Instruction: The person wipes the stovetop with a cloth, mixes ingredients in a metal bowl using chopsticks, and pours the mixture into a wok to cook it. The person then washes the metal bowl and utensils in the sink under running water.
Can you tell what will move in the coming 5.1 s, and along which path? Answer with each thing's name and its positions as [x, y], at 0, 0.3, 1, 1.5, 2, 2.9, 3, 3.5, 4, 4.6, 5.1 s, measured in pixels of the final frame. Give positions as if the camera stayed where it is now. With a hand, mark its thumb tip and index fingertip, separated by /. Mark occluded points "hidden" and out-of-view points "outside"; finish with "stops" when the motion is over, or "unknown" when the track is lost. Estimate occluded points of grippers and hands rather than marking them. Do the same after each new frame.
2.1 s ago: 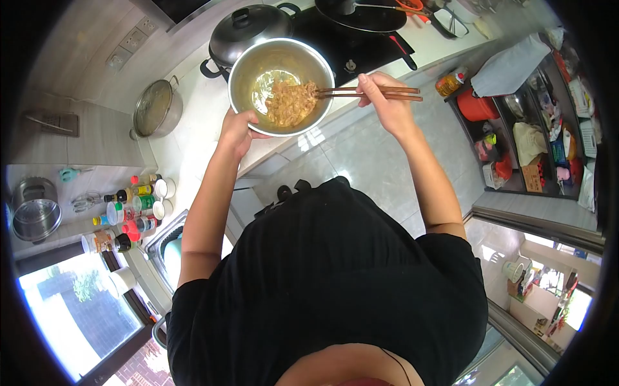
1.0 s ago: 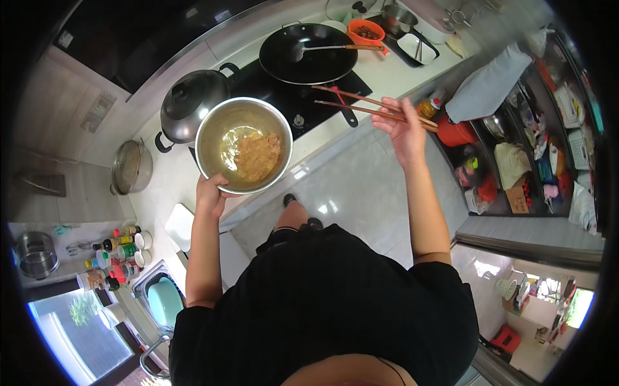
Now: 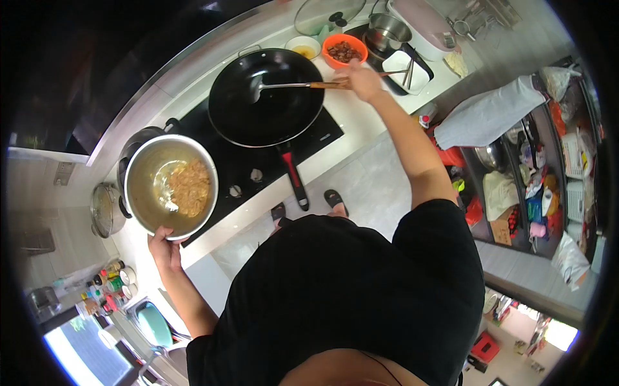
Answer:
metal mixing bowl: [171, 187] [203, 212] [214, 206] [220, 192] [219, 219] [259, 80] [269, 76] [279, 72] [286, 74] [284, 71] [272, 65]
pair of wooden chopsticks: [372, 76] [360, 75] [392, 94] [399, 112] [396, 110] [397, 105] [393, 103] [389, 102] [386, 107] stops
metal spatula with wooden handle: [298, 85] [300, 84] [318, 86] [323, 85] [327, 83] [314, 81] [315, 82] [317, 85] [320, 92] stops
left hand: [167, 229]/[162, 215] [212, 254]/[205, 243] [226, 251]/[213, 239] [228, 240]/[215, 227] [233, 260]/[223, 248] [237, 101]/[222, 74] [243, 96]/[233, 66] [249, 86]/[259, 53] [259, 93]/[276, 64] [265, 99]/[280, 68] [254, 93]/[272, 61]
right hand: [349, 78]/[339, 73] [339, 87]/[337, 84] [364, 103]/[363, 95] [370, 113]/[369, 106] [363, 109]/[361, 102] [362, 108]/[355, 93] [357, 106]/[351, 91] [353, 106]/[348, 93] [353, 111]/[348, 100] stops

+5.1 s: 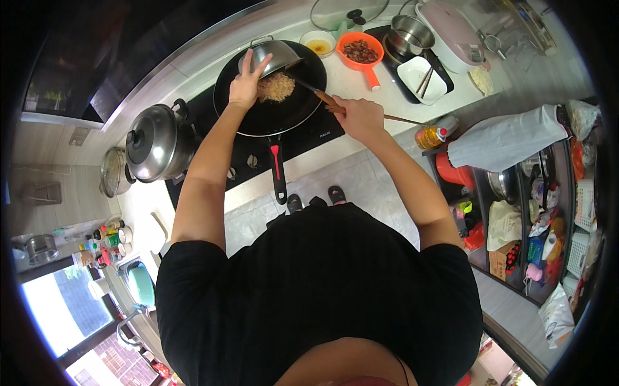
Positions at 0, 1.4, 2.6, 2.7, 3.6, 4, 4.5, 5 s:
metal mixing bowl: [271, 59] [247, 56] [225, 62] [229, 61] [234, 53] [207, 70] [190, 96] [162, 230]
pair of wooden chopsticks: [375, 115] [373, 111] [370, 112] [363, 101] [360, 97] [377, 110] [344, 105] [350, 104]
metal spatula with wooden handle: [313, 89] [302, 92] [294, 79] [287, 71] [280, 79] [324, 74] [289, 88] [286, 98]
left hand: [253, 85]/[270, 55] [226, 71]/[231, 42] [207, 82]/[199, 53] [210, 80]/[203, 51] [210, 75]/[201, 47] [201, 87]/[189, 80] [196, 128]/[192, 120] [188, 258]/[183, 248]
right hand: [341, 111]/[337, 99] [337, 116]/[329, 100] [330, 105]/[325, 92] [324, 99]/[318, 84] [321, 103]/[313, 89] [336, 97]/[337, 82] [313, 107]/[311, 96] [310, 106]/[308, 97]

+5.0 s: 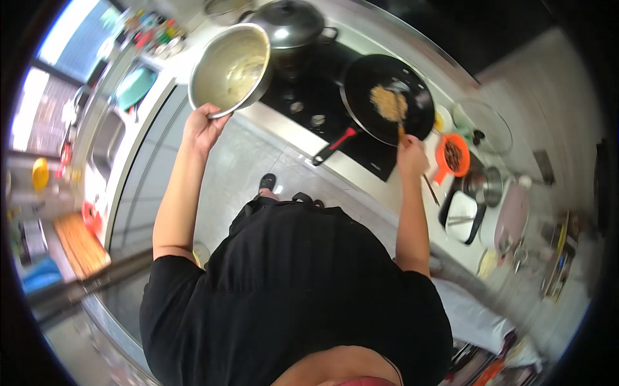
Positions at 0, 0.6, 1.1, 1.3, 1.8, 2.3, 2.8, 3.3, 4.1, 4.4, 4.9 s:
metal mixing bowl: [230, 69] [113, 149] [98, 170] [95, 167] [98, 140] [99, 134] [108, 138] [114, 143] [88, 148] [89, 158] [93, 152]
pair of wooden chopsticks: [422, 172] [233, 75] [120, 88] [117, 85] [120, 85] [115, 90] [128, 71] [144, 91] stops
metal spatula with wooden handle: [400, 120] [288, 133] hidden hidden hidden hidden hidden hidden hidden hidden hidden
white dishcloth: hidden [105, 205] [105, 205] [105, 205] [105, 205] [105, 205] [105, 205] [105, 205] [105, 205] [104, 205] [101, 159]
left hand: [217, 108]/[221, 99] [115, 171]/[118, 165] [98, 182]/[102, 179] [95, 176]/[100, 175] [97, 148]/[97, 154] [98, 142]/[97, 146] [104, 149]/[109, 148] [111, 155]/[113, 155] [91, 159]/[85, 150] [90, 166]/[88, 169] [91, 162]/[94, 160]
right hand: [402, 142]/[408, 137] [220, 70]/[228, 66] [107, 98]/[110, 98] [105, 95]/[104, 96] [111, 94]/[111, 94] [107, 97]/[106, 95] [125, 72]/[127, 72] [145, 97]/[142, 96] [115, 126]/[111, 129] [100, 194]/[100, 198] [96, 151]/[94, 154]

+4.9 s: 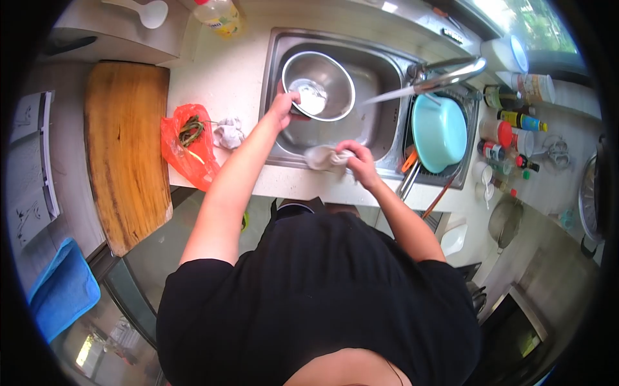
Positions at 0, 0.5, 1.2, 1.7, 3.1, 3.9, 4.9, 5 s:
metal mixing bowl: [318, 86] [219, 33] [214, 31] [308, 69] [361, 110] [359, 106] [350, 99] [349, 99]
white dishcloth: [328, 158] [277, 49] [298, 59] [310, 65] [346, 92] [346, 99] [334, 91] [333, 93]
left hand: [297, 99]/[300, 91] [190, 57]/[208, 51] [185, 57]/[196, 54] [276, 84]/[292, 82] [333, 110]/[339, 104] [330, 107]/[336, 107] [331, 107]/[322, 80] [329, 109]/[321, 83]
right hand: [347, 162]/[337, 154] [275, 9]/outside outside [323, 49]/[314, 33] [348, 100]/[351, 85] [341, 96]/[341, 90] [343, 87]/[341, 83] [335, 96]/[329, 91]

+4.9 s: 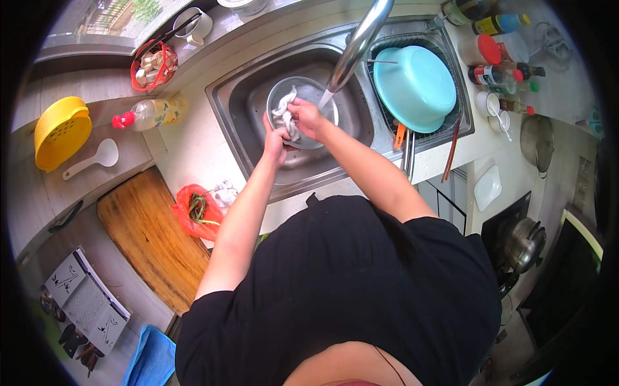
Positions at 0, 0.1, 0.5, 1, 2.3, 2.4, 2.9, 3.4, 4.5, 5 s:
metal mixing bowl: [303, 113] [301, 113] [304, 118] [301, 119] [302, 121] [303, 123] [300, 122] [307, 119] [334, 119] [313, 139]
white dishcloth: [286, 113] [291, 111] [285, 105] [307, 101] [299, 133] [307, 128] [295, 131] [284, 129] [360, 91] [306, 112]
left hand: [287, 133]/[269, 110] [286, 136]/[269, 113] [285, 142]/[288, 130] [282, 141]/[279, 122] [283, 144]/[281, 122] [285, 145]/[280, 122] [279, 141]/[272, 115] [283, 138]/[292, 132] [328, 107]/[328, 107] [298, 117]/[306, 118]
right hand: [286, 109]/[282, 107] [288, 119]/[281, 116] [285, 121]/[282, 102] [310, 116]/[303, 109] [307, 146]/[306, 144] [311, 129]/[313, 124] [306, 146]/[304, 146] [279, 130]/[273, 125] [356, 104]/[346, 83] [304, 116]/[302, 103]

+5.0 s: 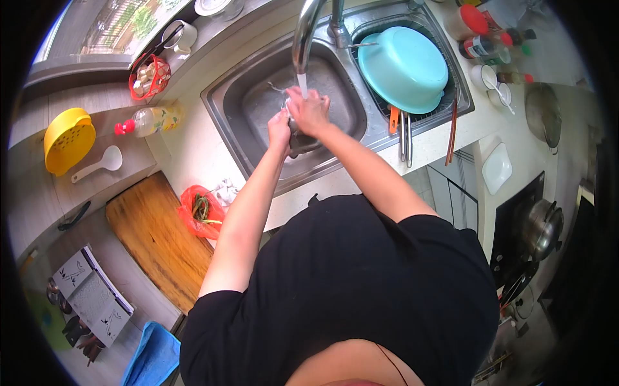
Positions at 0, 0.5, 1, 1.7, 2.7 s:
metal mixing bowl: [303, 130] [277, 118] [296, 123] [308, 101] [271, 124]
white dishcloth: [293, 104] [303, 96] [297, 88] [374, 134] hidden
left hand: [286, 110]/[295, 110] [246, 129]/[253, 122] [288, 114]/[293, 110] [311, 107]/[309, 104] [244, 135]/[250, 137]
right hand: [290, 108]/[288, 96] [307, 92]/[296, 98] [296, 84]/[292, 85] [373, 139]/[369, 129] [355, 43]/[361, 32]

